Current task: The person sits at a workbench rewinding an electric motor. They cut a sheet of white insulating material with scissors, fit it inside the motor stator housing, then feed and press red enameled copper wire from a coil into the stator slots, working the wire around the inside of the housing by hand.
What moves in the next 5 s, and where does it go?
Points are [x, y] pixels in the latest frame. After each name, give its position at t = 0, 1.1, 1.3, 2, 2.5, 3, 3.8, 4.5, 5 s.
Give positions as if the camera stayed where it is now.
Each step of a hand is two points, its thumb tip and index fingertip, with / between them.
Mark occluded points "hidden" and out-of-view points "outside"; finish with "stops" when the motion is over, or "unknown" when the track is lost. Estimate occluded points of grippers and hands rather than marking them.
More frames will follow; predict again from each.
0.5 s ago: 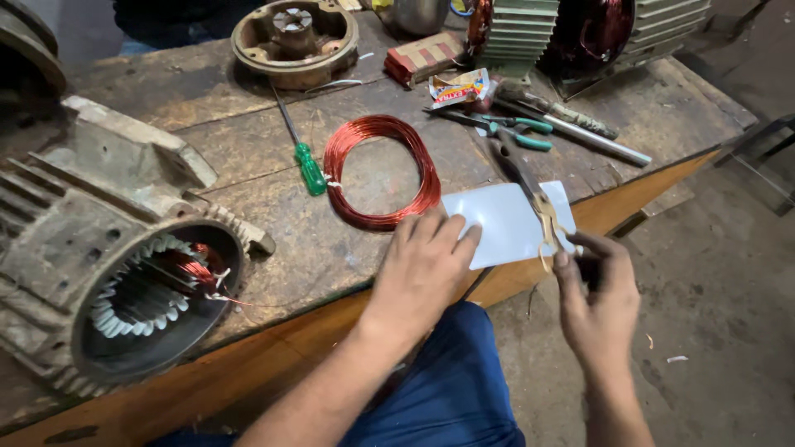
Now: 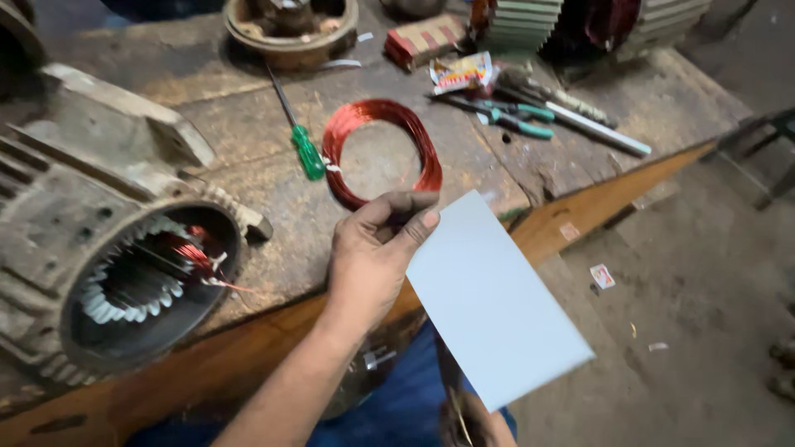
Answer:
brass-handled scissors: [455, 397] [430, 357] [434, 360] [439, 352] [453, 331] [498, 172] [491, 157] stops
white insulating sheet: [494, 300] [530, 241] [530, 241] [538, 239] [555, 294] [501, 118] stops
narrow white insulating strip: hidden hidden hidden hidden [454, 271] [394, 315] [290, 391] [289, 399] [196, 297]
left hand: [438, 215]/[436, 196] [432, 235]/[428, 225] [436, 234]/[431, 227] [443, 223]/[437, 224] [456, 250]/[450, 250] [433, 257]/[423, 239] [268, 409]/[258, 386] [239, 405]/[232, 398] outside
right hand: [449, 421]/[449, 407] [413, 420]/[408, 382] [414, 415]/[411, 381] [412, 412]/[429, 404] [436, 388]/[439, 378] [521, 222]/[523, 203] [315, 407]/[305, 376] [335, 388]/[325, 370] [233, 328]/[209, 294]

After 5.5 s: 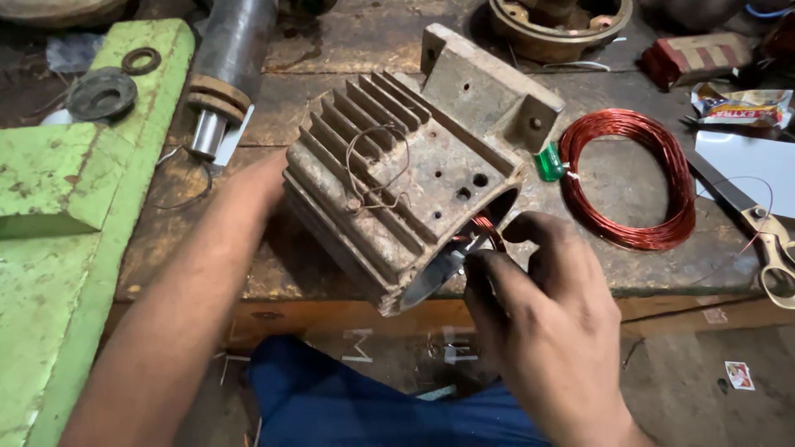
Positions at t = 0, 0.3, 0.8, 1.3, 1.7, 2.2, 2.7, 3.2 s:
finned metal motor stator housing: [416, 178] [416, 181] [413, 180] [411, 177] [406, 177] [391, 179] [402, 179] [394, 121]
left hand: [335, 161]/[344, 154] [338, 160]/[346, 148] [334, 172]/[339, 163] [327, 148]/[331, 139] [323, 147]/[326, 143] [312, 159]/[312, 161] [247, 151]/[305, 131] outside/[342, 13]
right hand: [468, 283]/[477, 250] [457, 272]/[468, 249] [468, 269]/[478, 253] [460, 270]/[465, 253] [448, 269]/[460, 251] [451, 277]/[459, 249] [404, 328]/[432, 287] [393, 248]/[423, 233]

